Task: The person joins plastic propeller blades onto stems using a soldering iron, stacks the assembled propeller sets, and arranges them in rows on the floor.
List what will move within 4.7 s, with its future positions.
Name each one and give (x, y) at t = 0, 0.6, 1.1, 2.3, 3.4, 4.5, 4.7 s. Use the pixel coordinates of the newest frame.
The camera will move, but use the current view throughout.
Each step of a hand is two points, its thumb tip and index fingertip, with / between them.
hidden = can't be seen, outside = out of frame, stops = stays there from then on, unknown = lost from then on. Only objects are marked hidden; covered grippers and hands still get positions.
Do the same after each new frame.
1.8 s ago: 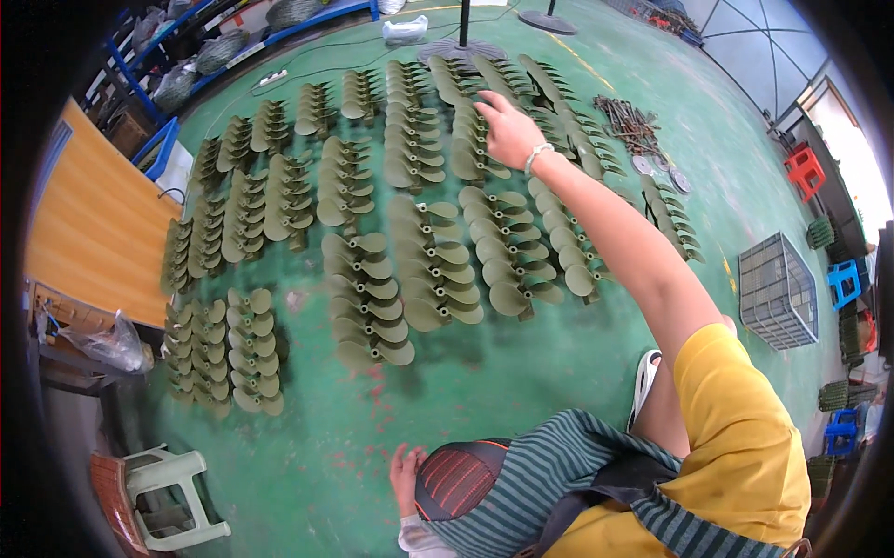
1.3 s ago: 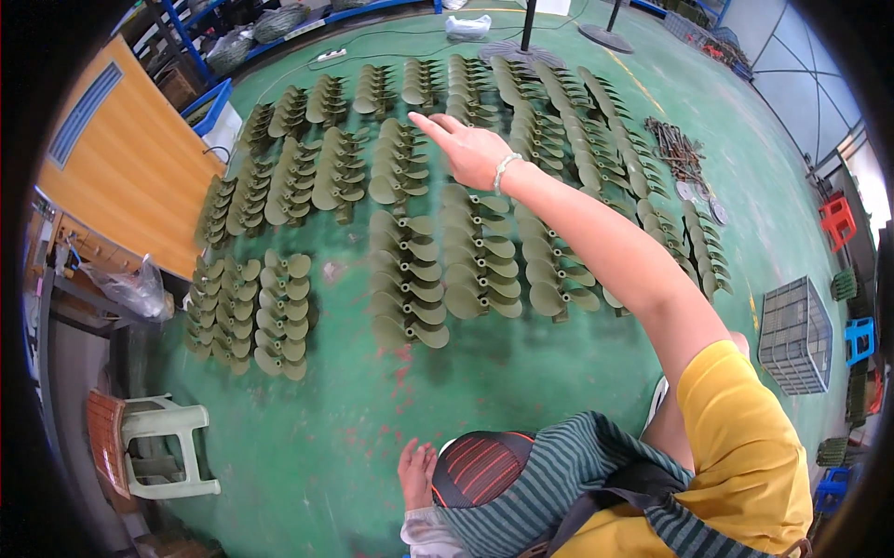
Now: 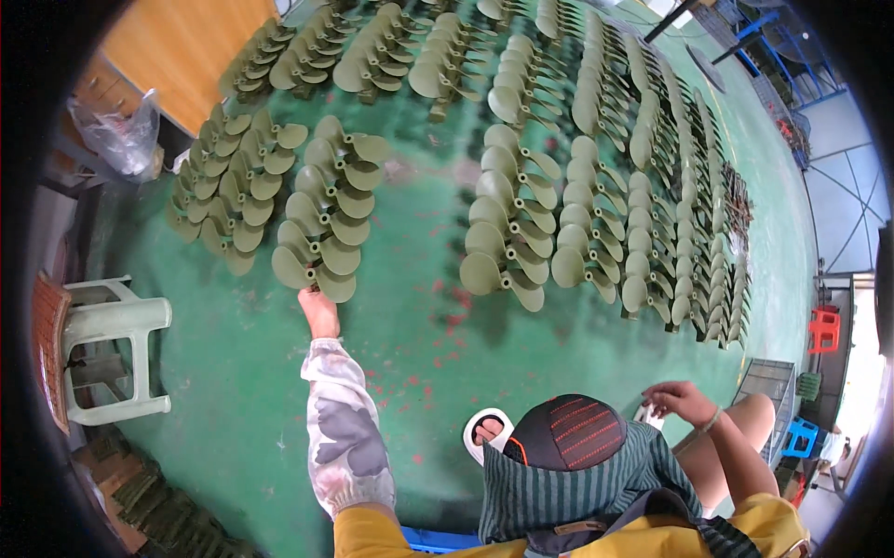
stack of green propellers: (328, 209) (402, 191) (415, 183) stops
stack of green propellers: (253, 190) (253, 190) (250, 191) (327, 168) (768, 333) (740, 313) (744, 314)
left hand: (328, 277)/(324, 266) (398, 260)/(392, 248) (246, 266)/(220, 273) (311, 236)/(302, 228) (712, 263)/(701, 238) (519, 404)/(468, 374) (385, 386)/(352, 364)
right hand: (655, 397)/(644, 395) (644, 383)/(633, 383) (640, 379)/(631, 382) (634, 401)/(624, 402) (745, 375)/(740, 364) (707, 350)/(708, 343) (718, 378)/(720, 375)

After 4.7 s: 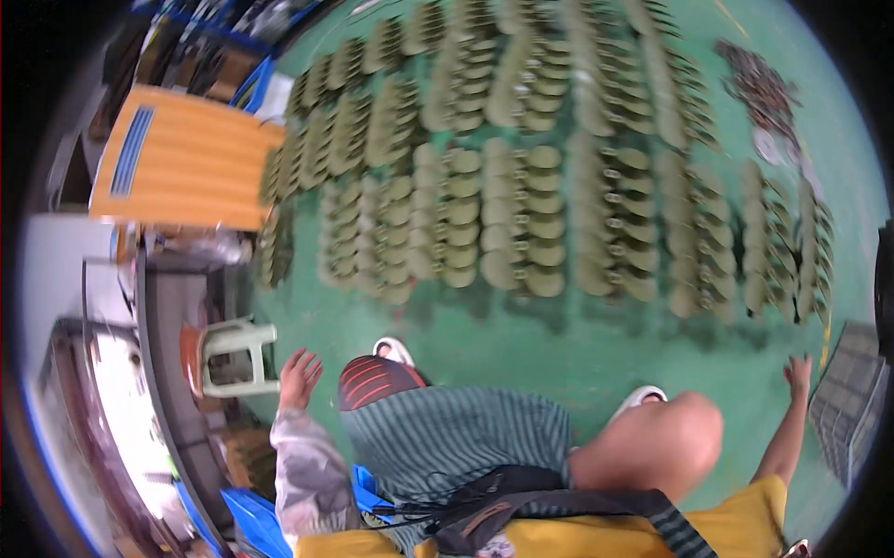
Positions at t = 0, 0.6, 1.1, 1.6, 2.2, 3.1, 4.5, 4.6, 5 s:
stack of green propellers: (274, 247) (274, 247) (270, 259) (260, 291) (297, 272) (813, 401) (830, 300) (830, 300) hidden
left hand: (308, 354)/(307, 345) (293, 308)/(294, 316) (290, 288)/(285, 288) (290, 322)/(290, 318) (258, 304)/(258, 282) (511, 303)/(531, 276) (349, 393)/(341, 369) (326, 407)/(318, 385) (294, 468)/(278, 445)
right hand: (799, 355)/(805, 350) (789, 374)/(790, 371) (782, 347)/(784, 354) (448, 213)/(460, 210) (360, 283)/(350, 228) (772, 427)/(777, 428) (726, 449)/(729, 438) (753, 427)/(753, 413) (378, 377)/(379, 346)

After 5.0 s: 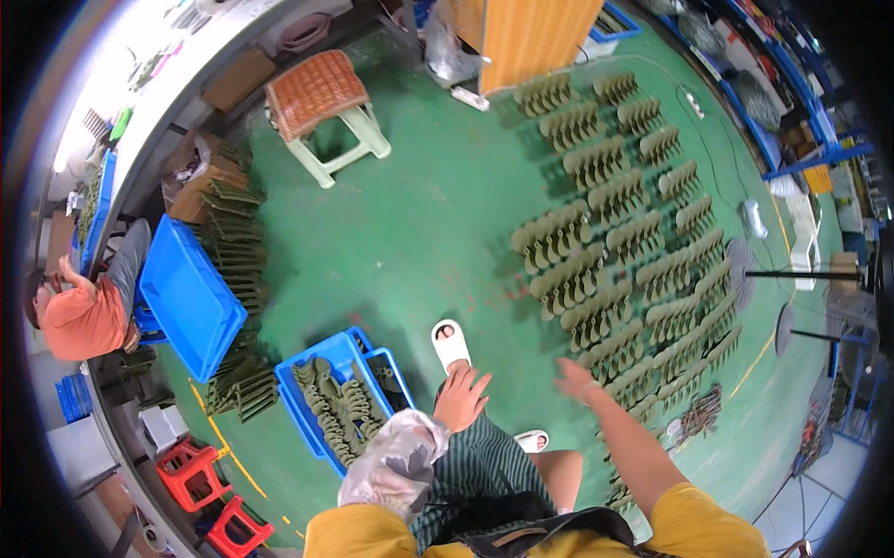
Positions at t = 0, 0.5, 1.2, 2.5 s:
left hand: (487, 396)/(488, 375) (352, 276)/(396, 269) (234, 102)/(262, 103) (167, 114)/(166, 112)
right hand: (558, 385)/(559, 365) (472, 292)/(477, 288) (204, 71)/(214, 59) (197, 31)/(207, 20)

